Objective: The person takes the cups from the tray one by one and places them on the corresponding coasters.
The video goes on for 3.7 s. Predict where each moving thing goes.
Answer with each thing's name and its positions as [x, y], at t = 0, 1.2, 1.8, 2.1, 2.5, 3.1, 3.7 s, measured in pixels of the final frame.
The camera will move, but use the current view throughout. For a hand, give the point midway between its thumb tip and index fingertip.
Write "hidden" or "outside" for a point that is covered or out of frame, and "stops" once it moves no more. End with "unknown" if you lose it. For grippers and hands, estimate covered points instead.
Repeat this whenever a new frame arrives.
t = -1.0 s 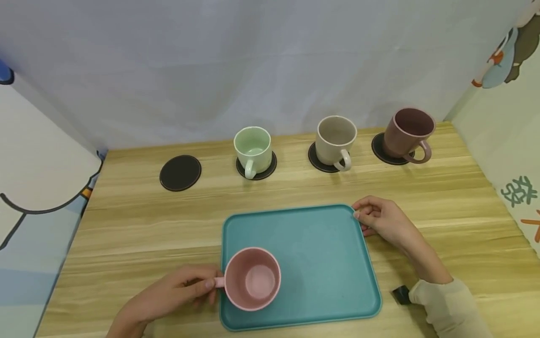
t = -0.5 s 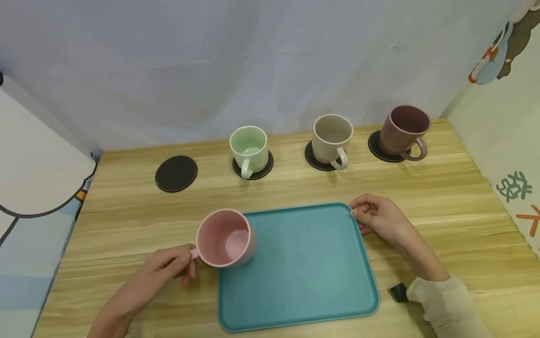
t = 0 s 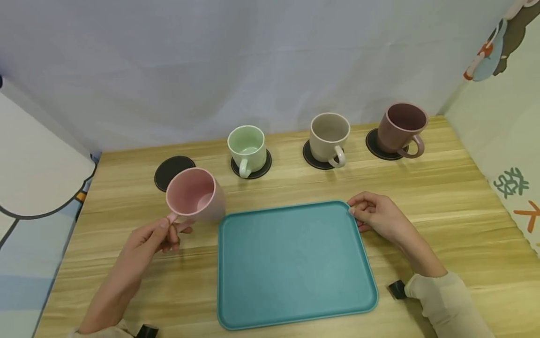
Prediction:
pink mug: [196, 196] [157, 160] [160, 160] [161, 160] [161, 159] [164, 161] hidden
left hand: [176, 226] [155, 184] stops

